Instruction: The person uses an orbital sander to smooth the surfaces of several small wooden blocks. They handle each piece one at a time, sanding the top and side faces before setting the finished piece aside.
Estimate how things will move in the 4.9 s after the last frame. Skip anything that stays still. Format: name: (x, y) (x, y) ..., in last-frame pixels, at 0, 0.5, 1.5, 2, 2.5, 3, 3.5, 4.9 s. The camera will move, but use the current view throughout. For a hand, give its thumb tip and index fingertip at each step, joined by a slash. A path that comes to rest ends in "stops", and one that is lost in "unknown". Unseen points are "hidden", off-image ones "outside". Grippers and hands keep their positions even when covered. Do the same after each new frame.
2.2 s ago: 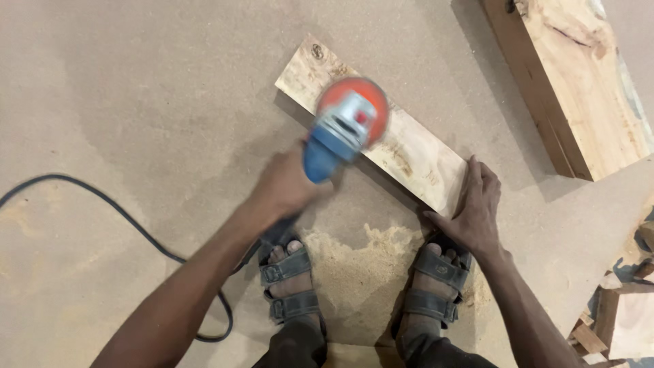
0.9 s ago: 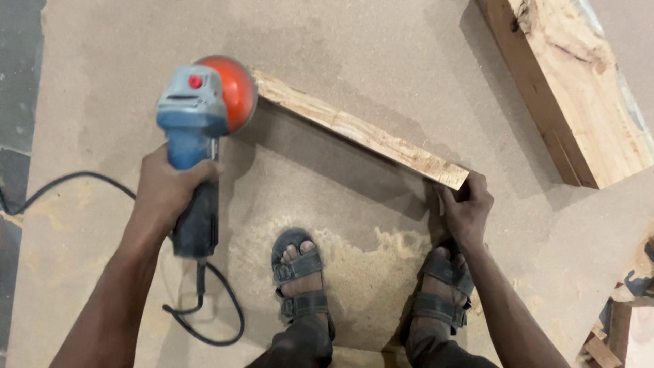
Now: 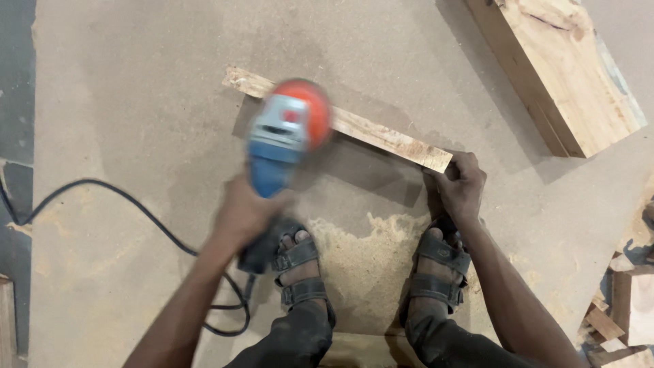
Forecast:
blue angle grinder with orange sanding disc: (272, 169) (203, 162) (339, 213) (344, 206) (108, 141) (204, 156) (315, 148) (246, 150)
short wooden plank with a corner knot: (339, 124) (319, 123) (319, 120) (327, 115) (319, 116) (343, 107) (344, 105) (340, 112)
left hand: (291, 196)/(275, 183) (227, 178)/(217, 170) (356, 240)/(330, 204) (348, 232)/(328, 201) (133, 148)/(129, 146) (225, 168)/(214, 166) (327, 175)/(308, 154) (262, 164)/(246, 152)
right hand: (427, 168)/(440, 153) (414, 171)/(421, 152) (417, 167)/(423, 151) (418, 166)/(429, 154) (402, 162)/(416, 140) (417, 179)/(437, 139) (432, 162)/(460, 102) (445, 227)/(425, 180)

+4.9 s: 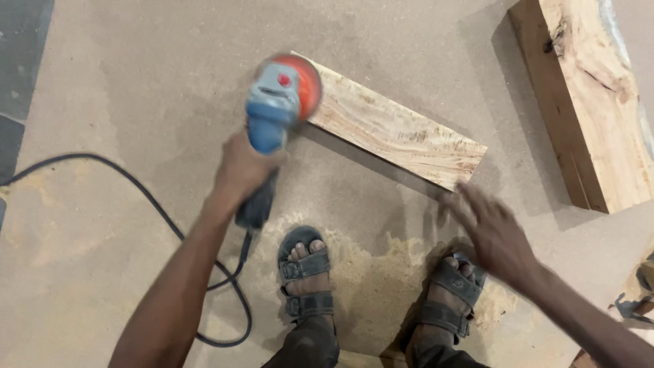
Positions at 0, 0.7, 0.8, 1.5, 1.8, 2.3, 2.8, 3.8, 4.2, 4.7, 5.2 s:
blue angle grinder with orange sanding disc: (268, 135) (299, 173) (314, 173) (334, 168) (392, 207) (400, 212) (298, 143) (410, 213) (256, 136) (353, 208) (201, 135)
left hand: (284, 154)/(266, 137) (315, 194)/(292, 169) (323, 197)/(303, 173) (348, 191)/(327, 171) (393, 237)/(375, 203) (404, 240)/(388, 196) (321, 161)/(302, 147) (411, 235)/(397, 201) (277, 156)/(266, 156) (361, 232)/(338, 208) (223, 144)/(213, 145)
right hand: (454, 243)/(445, 194) (433, 261)/(439, 225) (432, 262)/(437, 231) (440, 259)/(450, 236) (442, 253)/(457, 233) (443, 254)/(461, 235) (443, 255)/(458, 238) (452, 251)/(467, 240) (426, 217)/(452, 183) (503, 165)/(524, 130) (423, 182)/(449, 115)

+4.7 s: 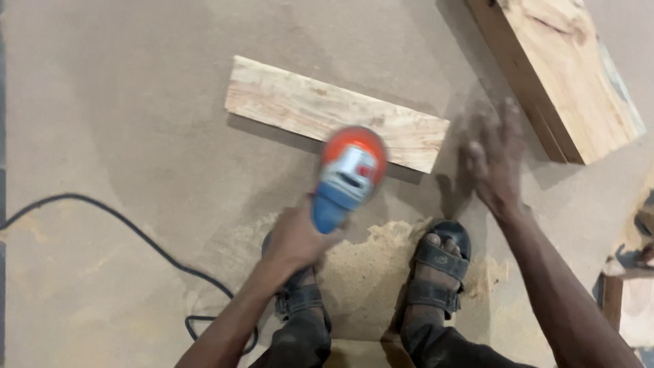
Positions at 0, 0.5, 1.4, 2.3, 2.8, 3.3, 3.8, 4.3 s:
blue angle grinder with orange sanding disc: (331, 211) (174, 164) (177, 162) (335, 194) (134, 112) (380, 213) (220, 152) (72, 184)
short wooden plank with a corner knot: (336, 114) (333, 117) (343, 115) (334, 104) (329, 97) (327, 99) (339, 100) (336, 104)
left hand: (341, 232)/(318, 213) (196, 169)/(188, 172) (201, 177)/(187, 172) (347, 222)/(328, 198) (165, 129)/(155, 124) (392, 240)/(372, 202) (243, 171)/(225, 159) (98, 191)/(91, 185)
right hand: (469, 145)/(484, 107) (398, 175)/(410, 106) (434, 163)/(438, 137) (418, 186)/(439, 151) (411, 189)/(429, 154) (417, 190)/(426, 158) (424, 189)/(445, 153) (445, 147)/(427, 123)

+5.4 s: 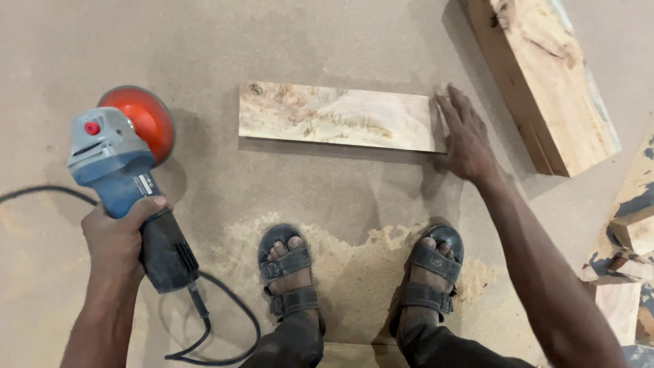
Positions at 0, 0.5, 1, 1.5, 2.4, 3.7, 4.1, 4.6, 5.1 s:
blue angle grinder with orange sanding disc: (129, 187) (41, 157) (68, 261) (362, 322) (454, 341) outside (567, 254) outside (621, 336)
short wooden plank with a corner knot: (343, 118) (495, 144) (567, 178) (564, 176) (571, 202) (637, 130) (580, 170) (530, 182) (571, 198)
left hand: (156, 198)/(147, 188) (84, 175)/(75, 152) (150, 332)/(90, 251) outside/(329, 292) outside/(416, 306) outside/(408, 345) outside/(481, 217) outside/(498, 348) outside/(519, 309)
right hand: (429, 158)/(443, 94) (561, 189)/(630, 101) (552, 232)/outside (546, 244)/(601, 99) (557, 260)/(628, 87) (567, 238)/(622, 86) (566, 238)/(613, 88) (543, 214)/(594, 61) (566, 245)/(653, 69)

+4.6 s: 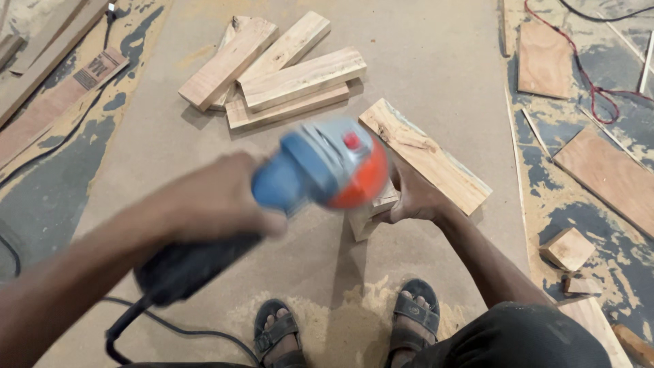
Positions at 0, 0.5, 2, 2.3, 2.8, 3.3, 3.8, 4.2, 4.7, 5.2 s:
blue angle grinder with orange sanding disc: (276, 192) (272, 179) (234, 164) (287, 238) (135, 142) (110, 161) (97, 166) (128, 185) (179, 190) (205, 189)
short wooden plank with a corner knot: (370, 210) (368, 202) (367, 191) (369, 157) (366, 187) (345, 232) (350, 213) (352, 205) (353, 186) (356, 185)
left hand: (281, 232)/(273, 213) (279, 217)/(272, 196) (254, 197)/(240, 181) (281, 274)/(271, 246) (162, 161)/(156, 145) (119, 167)/(130, 158) (110, 179)/(120, 167) (146, 197)/(146, 188) (194, 208)/(187, 200) (226, 209)/(214, 206)
right hand: (374, 220)/(371, 152) (378, 226)/(363, 145) (379, 222)/(362, 160) (366, 204)/(366, 152) (346, 248)/(360, 219) (404, 263)/(407, 253) (425, 228)/(424, 199) (363, 185)/(365, 174) (361, 198)/(373, 177) (387, 165)/(360, 159)

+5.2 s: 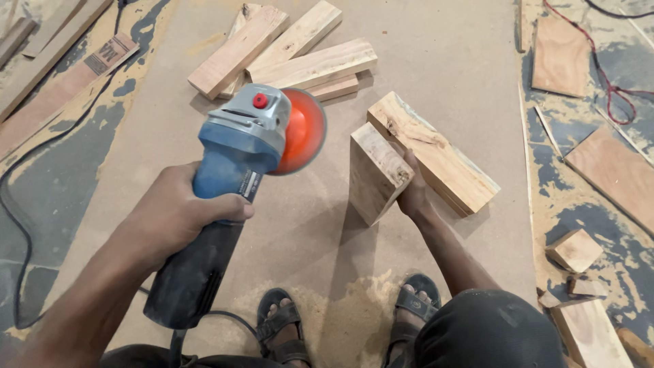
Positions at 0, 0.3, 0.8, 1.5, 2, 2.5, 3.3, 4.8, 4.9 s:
blue angle grinder with orange sanding disc: (227, 184) (245, 189) (248, 189) (246, 180) (287, 198) (302, 204) (244, 182) (264, 181) (281, 210)
short wooden plank with a corner knot: (376, 174) (377, 177) (370, 175) (371, 173) (390, 179) (400, 188) (374, 172) (377, 181) (382, 199)
left hand: (249, 206)/(236, 200) (265, 212)/(249, 207) (266, 221)/(253, 207) (266, 215)/(250, 198) (296, 234)/(281, 210) (306, 242)/(289, 217) (263, 211)/(244, 195) (279, 217)/(266, 200) (303, 243)/(283, 227)
right hand: (410, 154)/(381, 147) (405, 150)/(381, 160) (384, 161)/(387, 144) (385, 158)/(388, 141) (405, 141)/(390, 152) (398, 154)/(384, 164) (386, 162)/(385, 150) (394, 153)/(381, 172) (391, 159)/(378, 177)

